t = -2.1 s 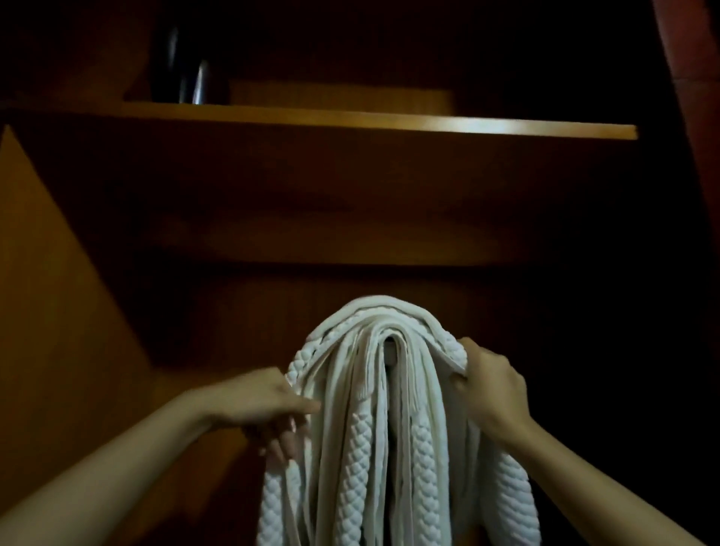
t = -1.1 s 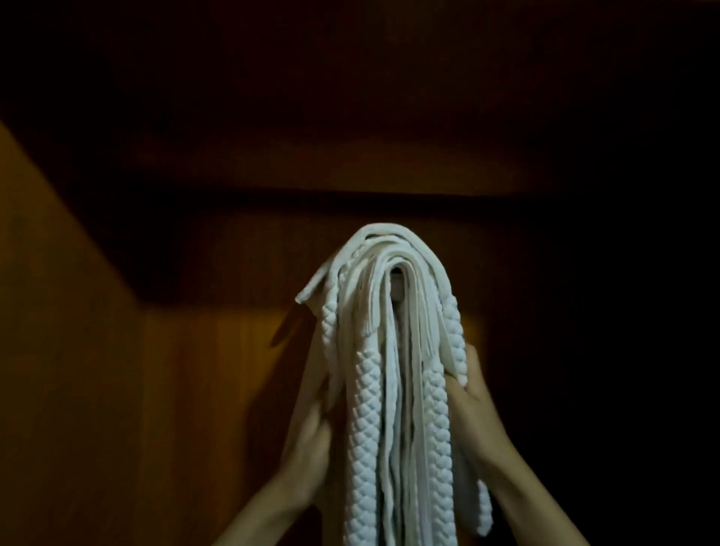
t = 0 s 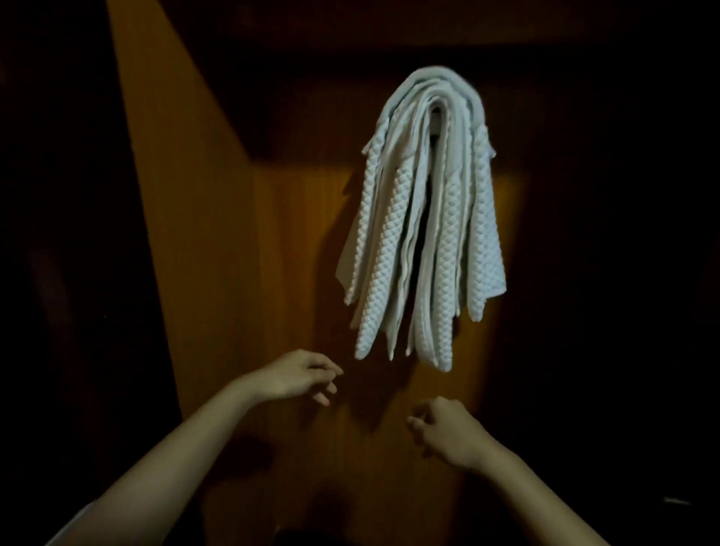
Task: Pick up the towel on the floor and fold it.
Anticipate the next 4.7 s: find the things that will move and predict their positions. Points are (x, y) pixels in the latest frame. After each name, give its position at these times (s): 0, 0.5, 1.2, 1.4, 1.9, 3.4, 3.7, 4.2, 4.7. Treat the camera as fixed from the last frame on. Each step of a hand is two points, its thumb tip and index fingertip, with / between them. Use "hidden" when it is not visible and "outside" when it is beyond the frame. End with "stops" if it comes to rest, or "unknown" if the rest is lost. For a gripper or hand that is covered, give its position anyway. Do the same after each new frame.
left hand: (334, 372)/(341, 374) outside outside outside outside outside outside outside outside
right hand: (403, 416)/(402, 423) (209, 526)/(192, 545) outside outside outside outside outside outside outside

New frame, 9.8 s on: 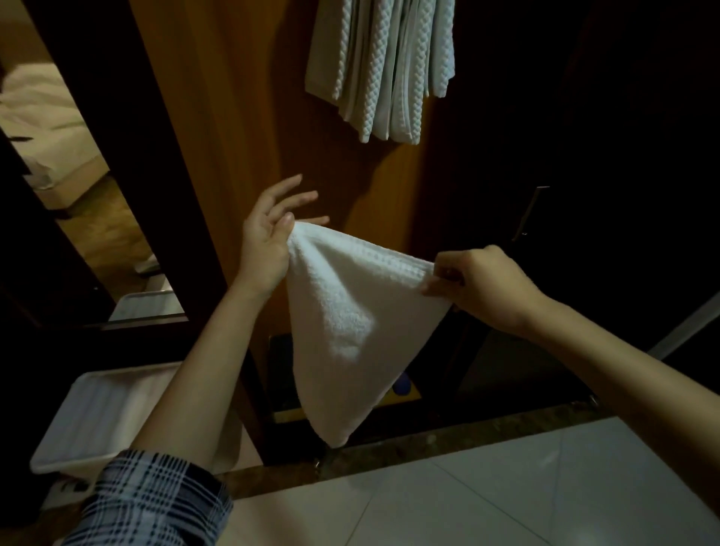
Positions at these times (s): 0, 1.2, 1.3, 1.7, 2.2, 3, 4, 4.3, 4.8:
white hand towel with purple logo: (351, 324) (386, 368) (383, 366) (378, 366) (412, 377) (453, 334) (424, 362) (428, 340) (436, 305)
left hand: (293, 213)/(298, 178) (347, 272)/(373, 273) (352, 272)/(375, 272) (355, 267)/(371, 253) (398, 258)/(392, 188) (455, 217)/(453, 172) (441, 267)/(448, 212) (442, 236)/(436, 181) (438, 285)/(440, 261)
right hand: (417, 285)/(445, 288) (456, 313)/(421, 303) (454, 319)/(420, 315) (418, 311)/(405, 297) (422, 264)/(423, 261) (477, 218)/(493, 215) (469, 257)/(471, 201) (457, 247)/(445, 231) (449, 123)/(429, 138)

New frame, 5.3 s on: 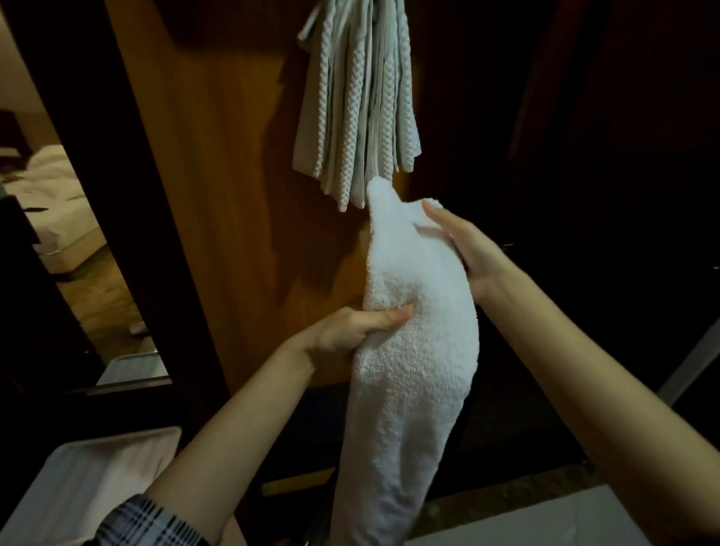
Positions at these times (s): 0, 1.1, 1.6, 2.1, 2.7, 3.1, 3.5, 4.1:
white hand towel with purple logo: (414, 355) (380, 284) (389, 259) (409, 231) (402, 231) (384, 226) (371, 212) (360, 205)
left hand: (404, 313)/(420, 314) (368, 218)/(366, 226) (430, 187)/(418, 201) (433, 160)/(422, 171) (414, 143)/(406, 154) (385, 148)/(377, 152) (363, 122)/(360, 149) (334, 138)/(340, 153)
right hand: (416, 207)/(393, 222) (375, 260)/(379, 264) (402, 295)/(412, 288) (422, 306)/(423, 297) (384, 309)/(384, 309) (403, 314)/(404, 312) (421, 315)/(415, 304) (429, 283)/(429, 287)

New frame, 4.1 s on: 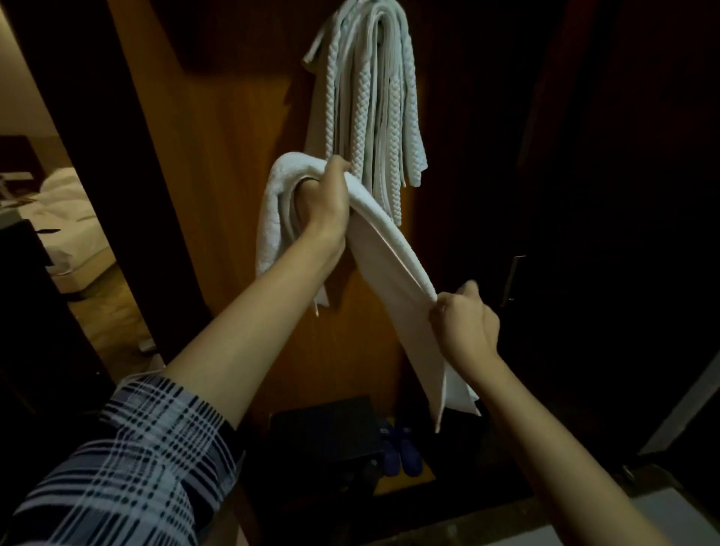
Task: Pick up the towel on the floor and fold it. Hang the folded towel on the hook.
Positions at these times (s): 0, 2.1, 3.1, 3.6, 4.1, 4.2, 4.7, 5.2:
white hand towel with purple logo: (371, 225) outside outside outside outside stops
left hand: (344, 162)/(351, 176) outside (305, 52)/(319, 64) (318, 111)/(284, 77) (333, 142)/(338, 140) (330, 140)/(337, 143) (349, 135)/(345, 133) (343, 263)/(344, 263)
right hand: (443, 301)/(443, 305) outside (432, 69)/(434, 67) (399, 122)/(430, 92) (396, 143)/(392, 137) (392, 143)/(388, 135) (391, 170)/(400, 125) (397, 227)/(387, 230)

